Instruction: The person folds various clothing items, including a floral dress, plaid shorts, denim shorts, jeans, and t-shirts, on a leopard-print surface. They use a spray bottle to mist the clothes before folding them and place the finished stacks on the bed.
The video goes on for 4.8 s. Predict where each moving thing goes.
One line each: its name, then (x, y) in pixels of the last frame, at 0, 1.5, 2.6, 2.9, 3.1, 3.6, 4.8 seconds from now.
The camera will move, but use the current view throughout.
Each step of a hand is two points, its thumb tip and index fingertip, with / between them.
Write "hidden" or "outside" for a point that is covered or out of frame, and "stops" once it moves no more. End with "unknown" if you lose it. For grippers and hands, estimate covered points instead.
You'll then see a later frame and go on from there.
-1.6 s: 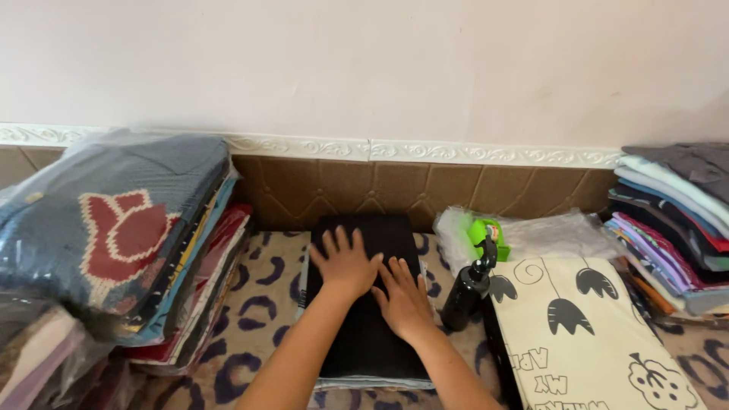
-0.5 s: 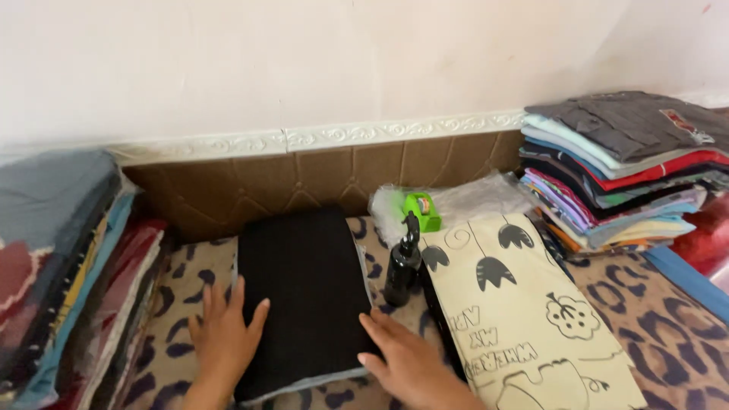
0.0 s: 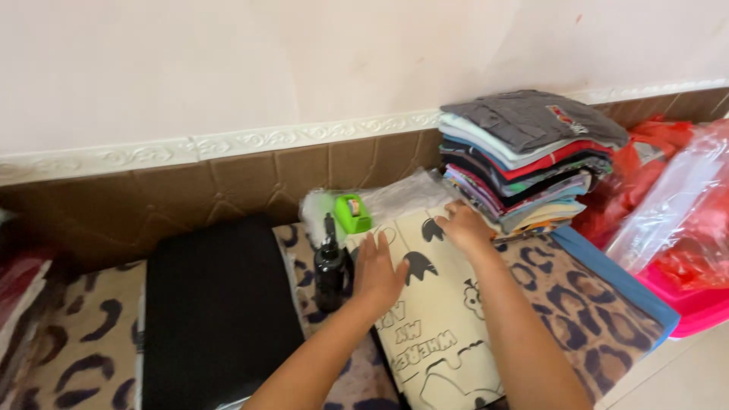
cream cartoon-print t-shirt: (439, 317) (444, 310) (459, 307) (455, 271) (463, 250) (273, 305) (233, 312)
left hand: (409, 264)/(380, 236) (398, 237)/(397, 208) (451, 258)/(452, 253) (508, 336)/(515, 328) (504, 343)/(509, 333) (154, 262)/(188, 244) (168, 307)/(155, 281)
right hand: (438, 219)/(446, 210) (449, 236)/(462, 223) (459, 240)/(448, 228) (459, 222)/(448, 212) (460, 209)/(448, 199) (409, 185)/(392, 180) (271, 274)/(282, 240)

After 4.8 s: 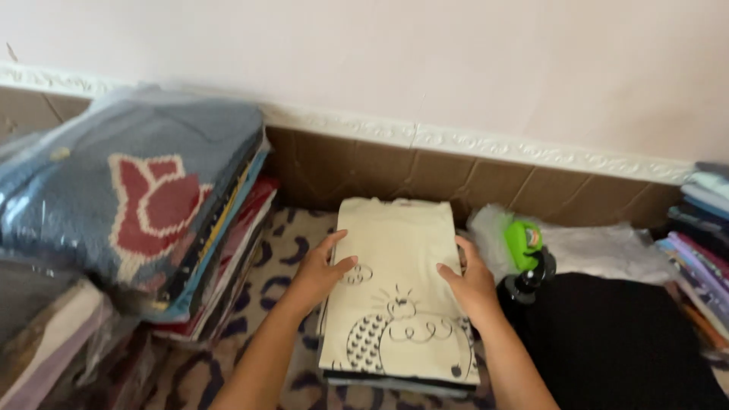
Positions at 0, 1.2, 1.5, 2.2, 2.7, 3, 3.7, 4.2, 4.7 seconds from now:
folded black garment: (615, 347) (615, 347) (615, 347) (615, 347) (615, 347) (615, 347) (615, 347) (613, 391) (631, 397)
black spray bottle: (524, 285) (524, 285) (524, 285) (511, 292) (490, 358) (496, 330) (506, 276) stops
left hand: (354, 261)/(344, 233) (357, 281)/(352, 251) (402, 278)/(376, 232) (328, 272)/(335, 264) (318, 269)/(332, 257) (321, 275)/(334, 259) (413, 333)/(418, 296) (565, 299)/(515, 289) (597, 295)/(576, 276)
right hand: (438, 265)/(455, 236) (461, 310)/(471, 279) (445, 298)/(464, 259) (501, 282)/(552, 253) (463, 343)/(458, 306) (482, 299)/(502, 270) (637, 273)/(656, 246) (653, 302)/(678, 302) (659, 308)/(676, 295)

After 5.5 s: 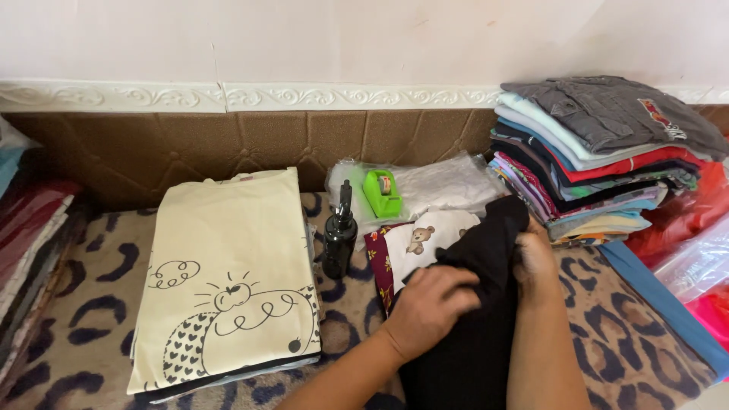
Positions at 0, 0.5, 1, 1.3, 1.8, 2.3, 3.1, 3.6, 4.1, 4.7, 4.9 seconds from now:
folded black garment: (473, 319) (464, 313) (464, 317) (481, 315) (438, 250) outside (234, 258) (199, 256) (201, 266) stops
left hand: (464, 303)/(474, 297) (429, 273)/(415, 245) (415, 285)/(418, 255) (428, 256)/(424, 249) (307, 169)/(330, 176) outside (164, 168)/(159, 172) (148, 244)/(111, 213) (123, 313)/(119, 282) (135, 357)/(130, 297) (134, 362)/(123, 303)
right hand: (510, 240)/(506, 211) (502, 257)/(516, 193) (502, 257)/(508, 219) (549, 229)/(553, 203) (675, 111)/(714, 37) (326, 71)/(338, 32) (288, 167)/(310, 161) (250, 229)/(268, 187) (291, 298)/(308, 280) (290, 315)/(307, 274) (294, 316)/(310, 265)

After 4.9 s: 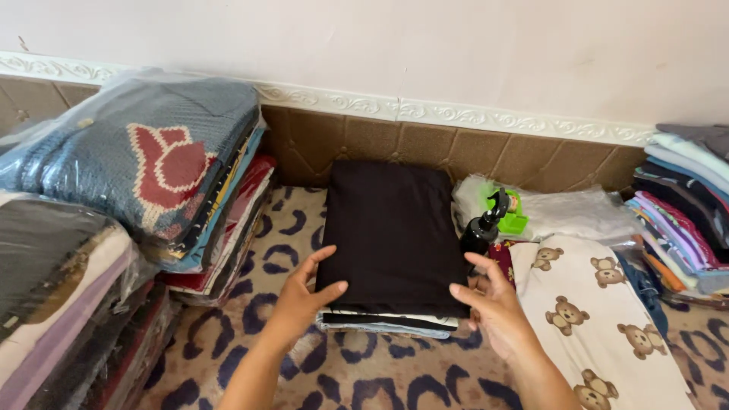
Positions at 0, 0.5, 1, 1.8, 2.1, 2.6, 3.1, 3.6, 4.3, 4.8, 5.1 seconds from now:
black spray bottle: (481, 231) (481, 231) (481, 231) (481, 231) (481, 231) (473, 228) (480, 309) (489, 259) (484, 284) (483, 236) (489, 228)
left hand: (345, 291)/(335, 249) (334, 291)/(331, 249) (399, 262)/(376, 220) (345, 171)/(320, 172) (356, 165)/(338, 167) (399, 248)/(375, 212) (295, 233)/(315, 221) (300, 233)/(326, 222) (301, 233)/(327, 225) (316, 236)/(325, 226) (484, 307)/(485, 277)
right hand: (453, 290)/(464, 255) (452, 304)/(463, 272) (406, 271)/(420, 240) (428, 176)/(450, 183) (411, 167)/(430, 166) (461, 217)/(487, 194) (448, 289)/(440, 274) (481, 235)/(494, 216) (467, 248)/(468, 242) (480, 230)/(505, 191) (612, 266)/(634, 259)

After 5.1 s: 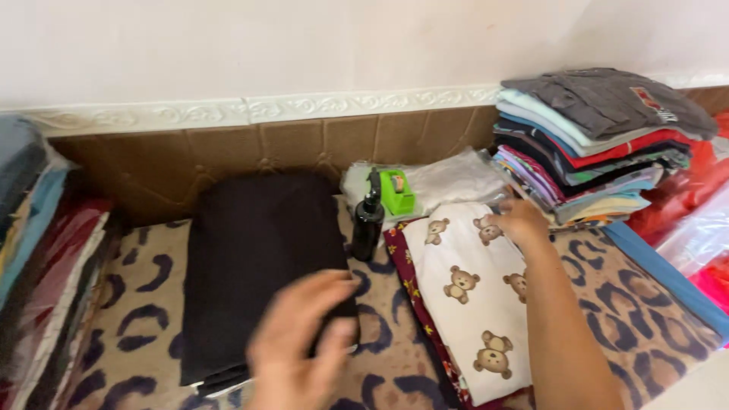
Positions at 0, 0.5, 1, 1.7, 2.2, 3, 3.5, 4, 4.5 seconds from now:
white teddy-bear print shirt: (478, 296) (490, 282) (490, 281) (490, 287) (491, 286) (518, 289) (558, 266) (573, 261) hidden
left hand: (351, 326)/(347, 290) (458, 284)/(429, 246) (457, 284)/(429, 245) (464, 249)/(452, 247) (450, 239)/(452, 230) (467, 231)/(476, 233) (453, 147)/(454, 193) (429, 135)/(432, 160) (41, 14)/(111, 74)
right hand: (485, 221)/(501, 209) (485, 228)/(497, 223) (485, 230)/(489, 218) (460, 264)/(459, 261) (466, 265)/(475, 227) (512, 261)/(501, 242) (608, 176)/(583, 169) (628, 128)/(604, 112) (486, 50)/(462, 40)

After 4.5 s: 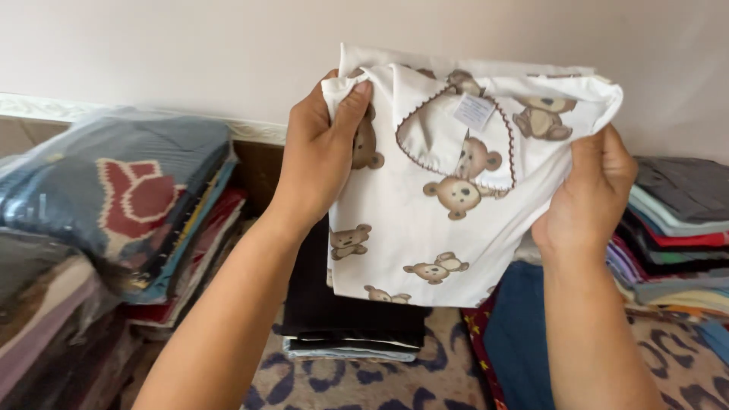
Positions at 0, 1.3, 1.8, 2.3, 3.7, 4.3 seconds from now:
white teddy-bear print shirt: (444, 188) (359, 253) (358, 266) (362, 266) (355, 268) (355, 268)
left hand: (364, 87)/(371, 114) (315, 227)/(304, 209) (303, 268)/(314, 242) (318, 212)/(316, 208) (331, 249)/(302, 211) (361, 169)/(348, 159)
right hand: (584, 128)/(566, 119) (400, 239)/(411, 214) (408, 285)/(408, 257) (400, 228)/(406, 217) (389, 264)/(393, 234) (376, 176)/(391, 169)

